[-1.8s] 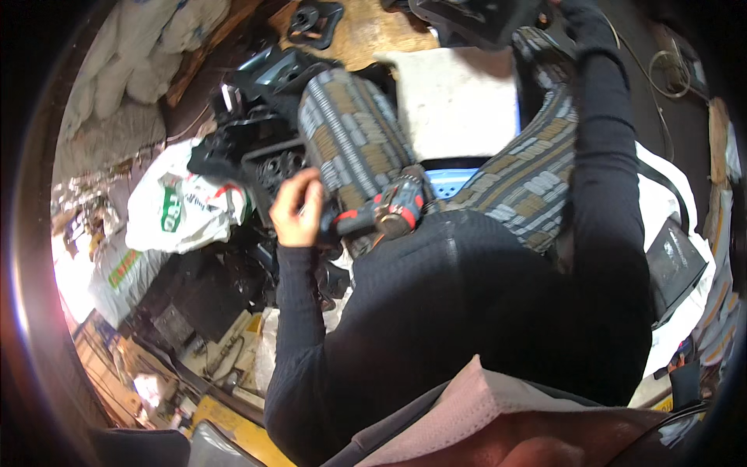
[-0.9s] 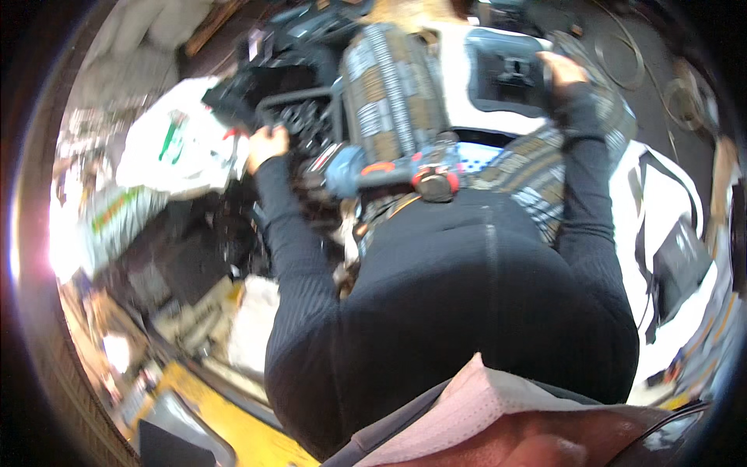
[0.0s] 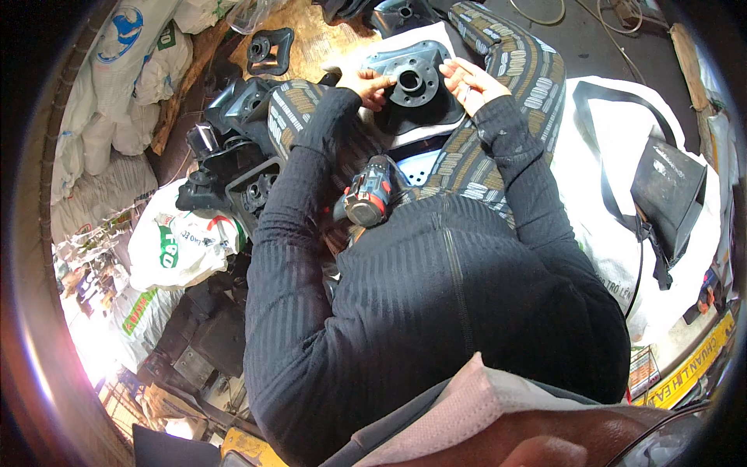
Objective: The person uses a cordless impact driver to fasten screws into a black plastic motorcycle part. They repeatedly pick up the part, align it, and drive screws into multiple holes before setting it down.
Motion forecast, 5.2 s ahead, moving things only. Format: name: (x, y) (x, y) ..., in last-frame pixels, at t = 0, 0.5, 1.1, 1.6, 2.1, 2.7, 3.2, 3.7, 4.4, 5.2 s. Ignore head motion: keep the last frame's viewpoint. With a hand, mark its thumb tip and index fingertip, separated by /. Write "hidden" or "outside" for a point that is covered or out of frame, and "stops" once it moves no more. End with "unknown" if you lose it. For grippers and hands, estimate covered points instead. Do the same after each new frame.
blue and red cordless driver: (369, 193) (370, 192) (377, 161) (378, 153) (368, 153) (336, 150) (322, 145) (309, 144) (315, 122) (318, 87)
handful of silver screws: (469, 88) (465, 90) (436, 90) (431, 92) (431, 92) (431, 99) (436, 104) (435, 105) hidden hidden
left hand: (395, 80)/(387, 87) (348, 219)/(351, 175) (379, 170)/(372, 112) (384, 160)/(378, 102) (378, 172)/(370, 107) (363, 170)/(349, 128) (356, 162)/(351, 134) (341, 175)/(331, 145) (333, 148)/(325, 119) (340, 114)/(332, 93)
right hand: (466, 69)/(454, 60) (467, 66)/(446, 56) (450, 60)/(427, 62) (448, 62)/(420, 61) (447, 59)/(417, 65) (433, 66)/(415, 70) (426, 76)/(411, 70) (428, 81)/(410, 79) (430, 69)/(432, 77) (409, 65)/(421, 83)

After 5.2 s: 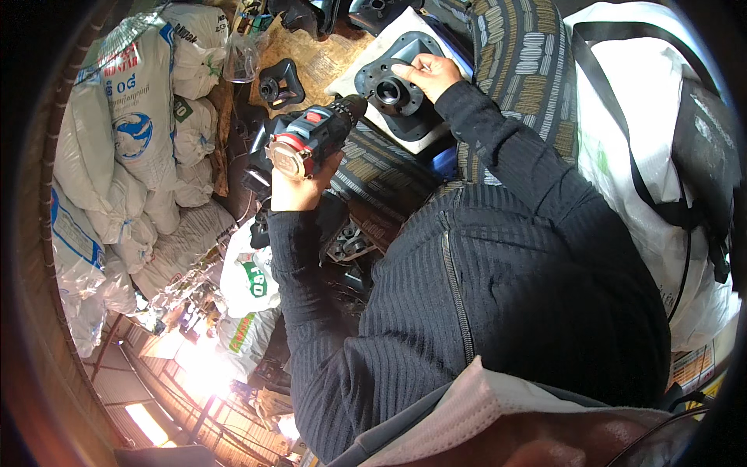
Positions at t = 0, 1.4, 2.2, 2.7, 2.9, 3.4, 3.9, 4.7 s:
blue and red cordless driver: (312, 137) (333, 115) (359, 204) (367, 191) (400, 203) (329, 135) (344, 99) (356, 103)
round black flange with holes: (390, 90) (395, 91) (396, 87) (396, 87) (396, 87) (402, 87) (402, 92) (406, 96)
handful of silver screws: hidden hidden (438, 125) (439, 129) (444, 140) hidden hidden hidden
left hand: (339, 157)/(326, 138) (356, 136)/(337, 109) (385, 217)/(375, 201) (385, 204)/(378, 183) (399, 217)/(375, 168) (349, 160)/(340, 138) (352, 128)/(338, 106) (361, 132)/(349, 111)
right hand: (393, 70)/(415, 81) (403, 79)/(421, 86) (426, 94)/(404, 99) (425, 99)/(413, 105) (428, 107)/(416, 111) (421, 65)/(422, 67) (409, 64)/(408, 70) (409, 66)/(409, 75)

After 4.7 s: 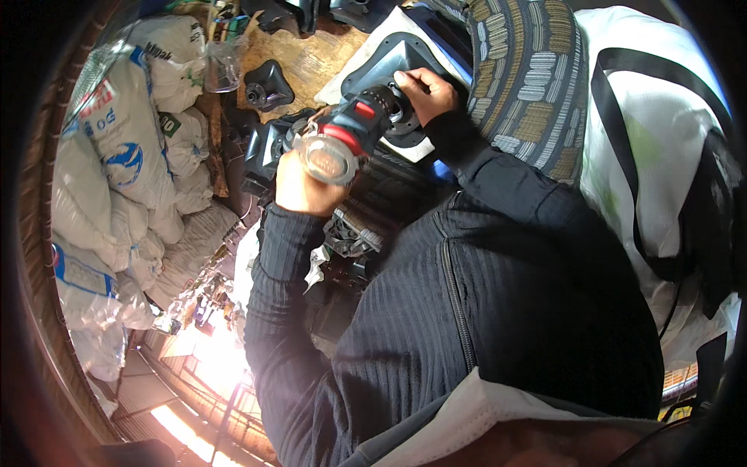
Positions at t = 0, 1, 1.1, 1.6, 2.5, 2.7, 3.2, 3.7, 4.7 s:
blue and red cordless driver: (348, 132) (360, 240) (355, 241) (374, 233) (340, 178) (347, 182) (360, 181) (377, 214) (365, 229)
black plastic horn-shaped part: (403, 82) (400, 102) (400, 102) (400, 102) (398, 86) stops
handful of silver screws: hidden (452, 148) (451, 148) hidden hidden hidden hidden (452, 137) (425, 146)
left hand: (356, 162)/(342, 141) (390, 252)/(381, 240) (385, 253)/(372, 239) (386, 243)/(367, 217) (348, 207)/(336, 189) (354, 210)/(340, 164) (367, 204)/(351, 167) (393, 230)/(383, 214) (392, 244)/(381, 225)
right hand: (401, 76)/(402, 82) (436, 116)/(407, 120) (427, 127)/(408, 123) (418, 130)/(410, 130) (412, 92)/(419, 94) (414, 90)/(421, 98) (414, 89)/(421, 101) (465, 90)/(428, 93) (427, 129)/(419, 131)

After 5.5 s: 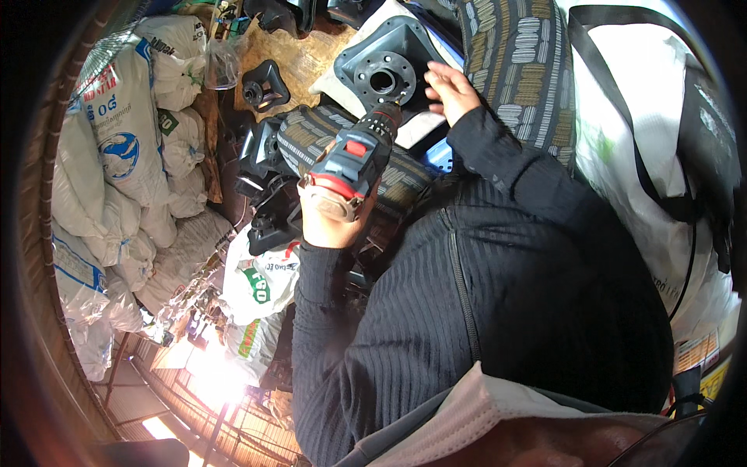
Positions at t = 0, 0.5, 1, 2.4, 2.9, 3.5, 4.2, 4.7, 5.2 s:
blue and red cordless driver: (350, 163) (329, 154) (329, 174) (352, 149) (372, 166) (390, 168) (407, 193) stops
black plastic horn-shaped part: (390, 70) (389, 67) (394, 65) (389, 68) (391, 67) (390, 61) (241, 208) (280, 140) hidden
round black flange with holes: (383, 81) (383, 82) (383, 80) (381, 86) (382, 93) (389, 75) (284, 212) hidden hidden
left hand: (370, 184)/(357, 164) (359, 171)/(350, 149) (355, 188)/(347, 176) (369, 173)/(349, 149) (392, 166)/(372, 128) (388, 193)/(367, 149) (256, 216)/(275, 224) (278, 138)/(277, 147) (267, 40)/(259, 42)
right hand: (427, 73)/(427, 64) (419, 61)/(410, 68) (402, 76)/(390, 92) (400, 68)/(399, 65) (401, 77)/(400, 77) (406, 58)/(406, 58) (279, 308)/(245, 285) (260, 316)/(237, 307) (363, 158)/(352, 149)

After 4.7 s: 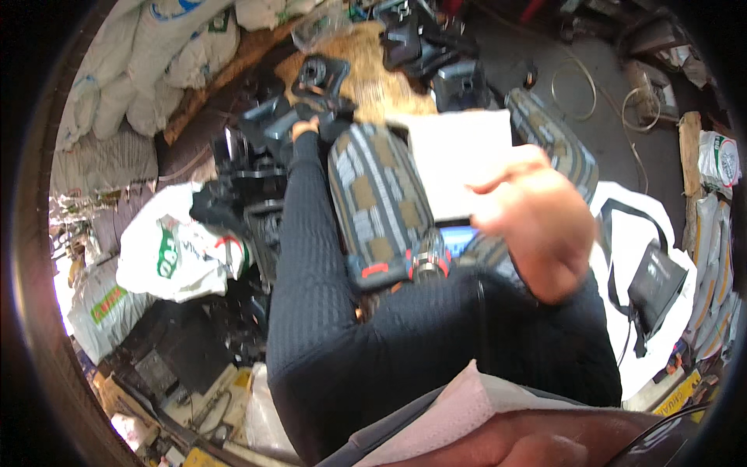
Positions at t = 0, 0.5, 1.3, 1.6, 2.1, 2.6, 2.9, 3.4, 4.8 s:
black plastic horn-shaped part: hidden (414, 8) (426, 17) (424, 14) (474, 165) (464, 164) stops
black screw box: (656, 284) (656, 284) (656, 284) (656, 284) (656, 284) (655, 289) (658, 267) (657, 263) (657, 285)
left hand: (300, 123)/(287, 129) (379, 44)/(369, 38) (427, 34)/(415, 36) (414, 22)/(407, 24) (461, 172)/(463, 159) (426, 236)/(423, 213) (459, 239)/(471, 215) (641, 270)/(650, 274) (666, 295)/(668, 287)
right hand: (515, 275)/(499, 250) (424, 201)/(412, 187) (430, 205)/(411, 205) (425, 202)/(412, 200) (421, 259)/(396, 263) (641, 289)/(645, 280) (632, 278)/(638, 268) (610, 285)/(612, 277) (650, 274)/(650, 241)

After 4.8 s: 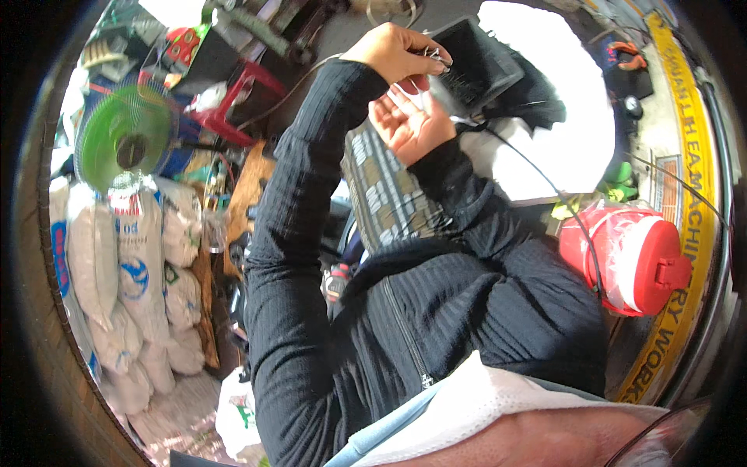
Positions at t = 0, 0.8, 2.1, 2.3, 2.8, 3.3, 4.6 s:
handful of silver screws: (434, 56) (340, 200) (337, 185) (332, 198) (345, 238) hidden hidden
left hand: (443, 71)/(445, 63) (257, 370)/(252, 371) (328, 236)/(319, 231) (311, 221)/(304, 217) (328, 239)/(324, 231) (293, 232)/(293, 226) (298, 235)/(298, 234)
right hand: (426, 89)/(390, 85) (321, 196)/(311, 201) (325, 176)/(316, 179) (321, 187)/(309, 195) (330, 237)/(326, 245) (334, 213)/(328, 218) (311, 214)/(320, 217)

